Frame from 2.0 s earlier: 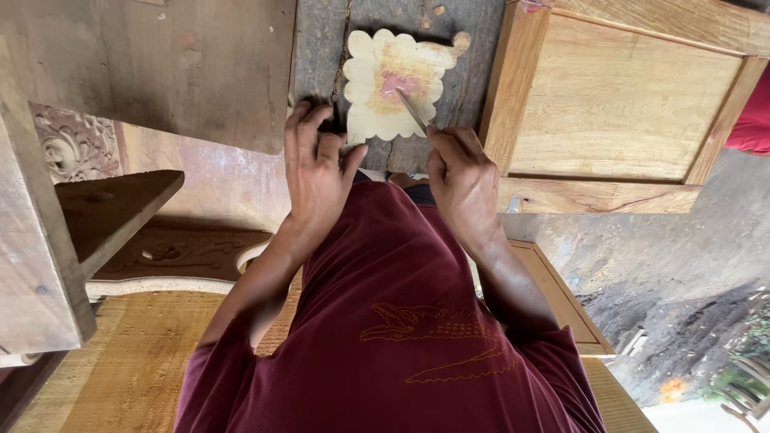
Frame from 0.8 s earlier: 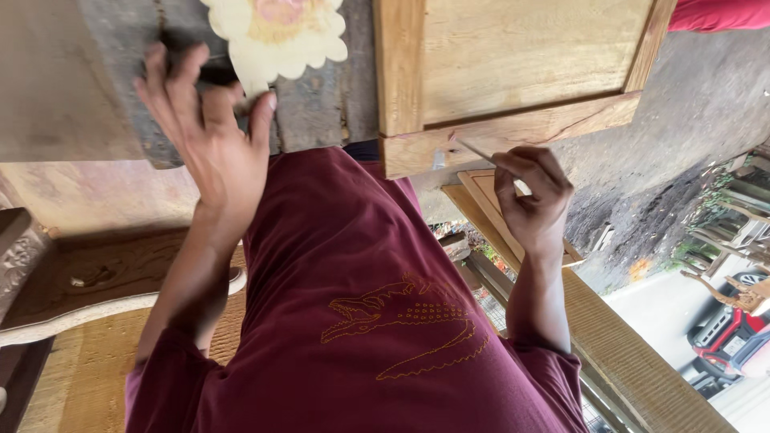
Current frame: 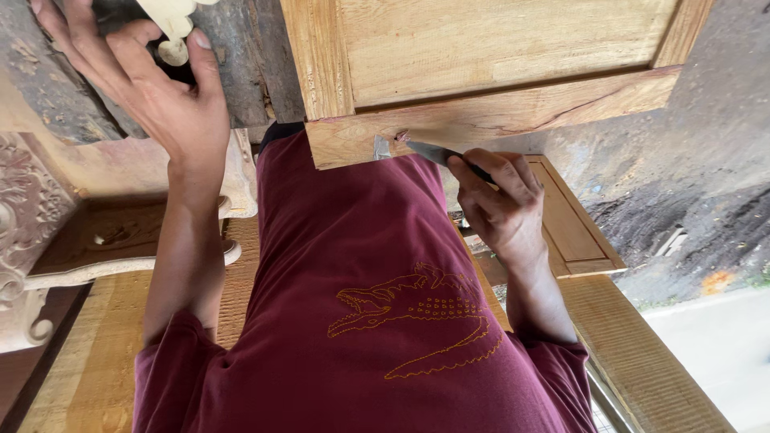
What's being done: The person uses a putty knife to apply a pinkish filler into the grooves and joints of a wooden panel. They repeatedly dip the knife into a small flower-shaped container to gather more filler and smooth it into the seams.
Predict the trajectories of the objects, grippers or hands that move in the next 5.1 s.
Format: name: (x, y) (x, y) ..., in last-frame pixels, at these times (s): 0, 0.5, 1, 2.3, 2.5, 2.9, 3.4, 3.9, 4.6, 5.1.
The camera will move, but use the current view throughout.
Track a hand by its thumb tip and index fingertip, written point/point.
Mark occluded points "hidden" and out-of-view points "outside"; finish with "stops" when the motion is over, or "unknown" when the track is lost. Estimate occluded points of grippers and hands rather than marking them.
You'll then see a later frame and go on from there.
putty knife with black handle: (448, 159) (442, 170) (423, 194) (631, 90) (635, 102) (642, 132) (460, 151) (431, 137) (444, 112) (442, 117)
wooden cabinet door panel: (493, 63) (493, 63) (506, 38) outside (500, 51) stops
flower-shaped filler palette: (174, 12) (157, 54) stops
left hand: (191, 51)/(152, 25) (282, 75)/(275, 72) (287, 44)/(277, 35) (292, 44)/(276, 19) (119, 60)/(109, 3) (109, 117)/(59, 50) (316, 35)/outside (306, 29)/(300, 0) (307, 35)/(303, 12) (307, 31)/(308, 19)
right hand: (468, 175)/(454, 160) (458, 183)/(455, 166) (435, 197)/(429, 186) (631, 107)/(640, 95) (638, 107)/(647, 103) (671, 124)/(679, 114) (476, 161)/(467, 151) (451, 159)/(438, 142) (471, 136)/(454, 118) (455, 134)/(439, 127)

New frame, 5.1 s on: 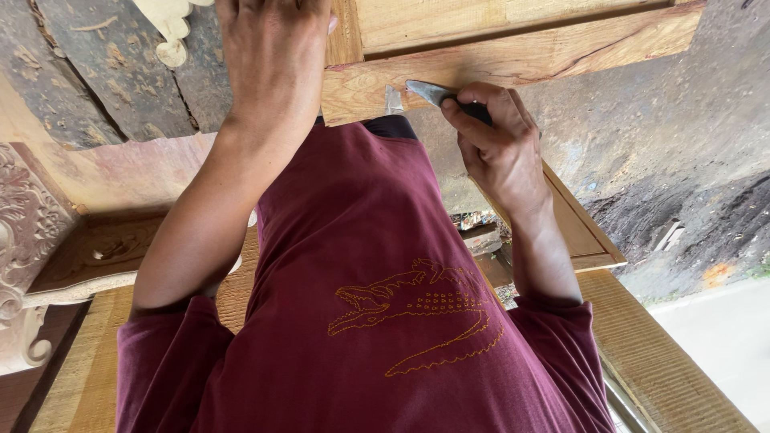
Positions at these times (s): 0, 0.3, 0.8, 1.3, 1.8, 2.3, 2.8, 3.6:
putty knife with black handle: (448, 100) (471, 71) (449, 86) (437, 103) (461, 68) outside outside (433, 120)
left hand: (310, 11)/outside (303, 10)/(303, 5) (300, 12)/(302, 24) (303, 10)/outside (299, 26)/outside (187, 48)/(155, 46) (180, 46)/(154, 45) (270, 23)/outside
right hand: (461, 118)/(445, 109) (477, 85)/(466, 81) (457, 92)/(447, 94) (463, 132)/(440, 116) (478, 86)/(476, 75) outside outside (454, 140)/(445, 123)

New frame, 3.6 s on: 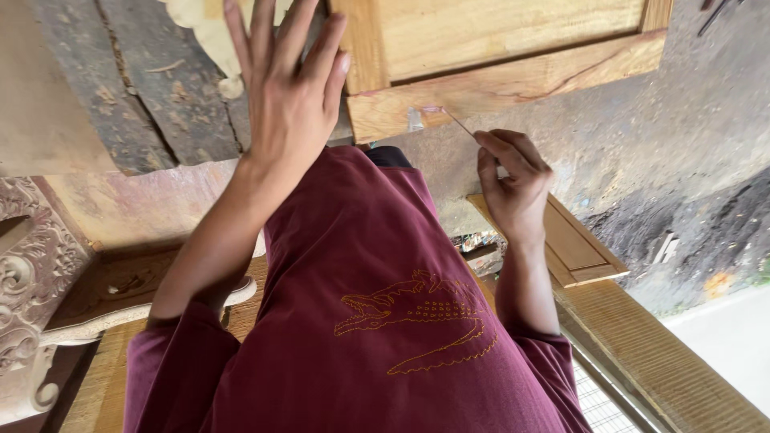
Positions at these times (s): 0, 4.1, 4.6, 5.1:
putty knife with black handle: (469, 132) (465, 117) (469, 118) (473, 117)
left hand: (337, 64)/(335, 32) (351, 47)/(365, 24) unknown
right hand: (488, 148)/(480, 134) (477, 136)/(464, 121) stops

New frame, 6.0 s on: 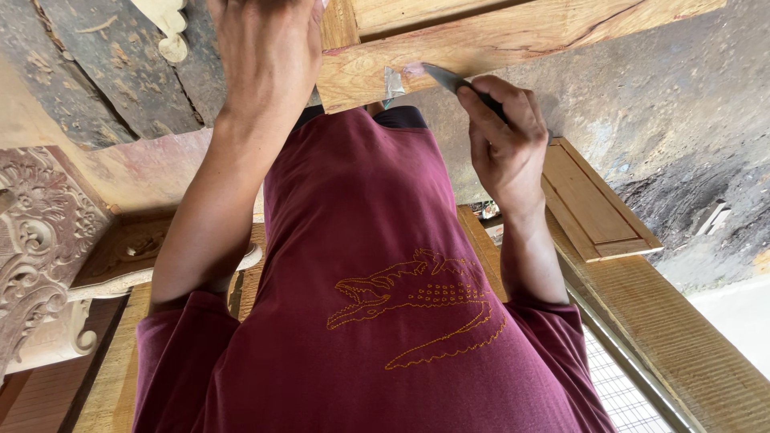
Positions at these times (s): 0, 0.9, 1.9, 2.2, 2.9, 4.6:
putty knife with black handle: (461, 87) (455, 111) outside outside (438, 89) (443, 95)
right hand: (477, 111)/(462, 96) (463, 116)/(458, 106) outside outside (473, 96)/(457, 92) (464, 106)/(445, 94)

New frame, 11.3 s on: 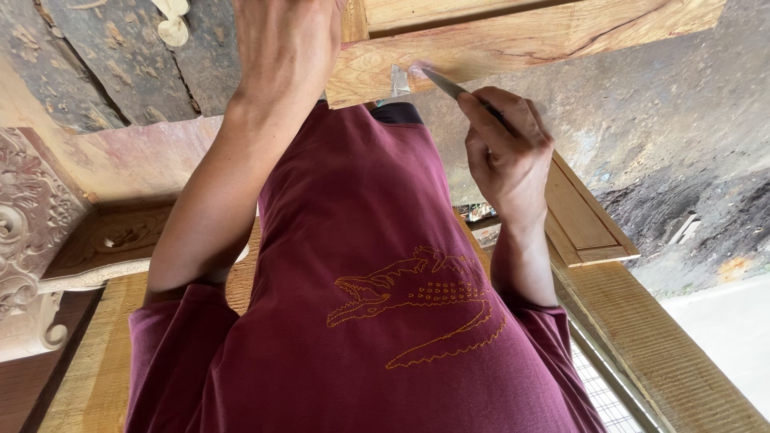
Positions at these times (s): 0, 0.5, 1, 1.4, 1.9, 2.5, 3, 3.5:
putty knife with black handle: (457, 91) (465, 87) (497, 99) (537, 92) (446, 80) (318, 11) (325, 4) (309, 26)
right hand: (479, 114)/(459, 98) (493, 115)/(470, 95) (511, 116)/(508, 105) (538, 108)/(544, 94) (468, 88)/(456, 72) outside/(326, 6) outside (340, 16)/(318, 25)

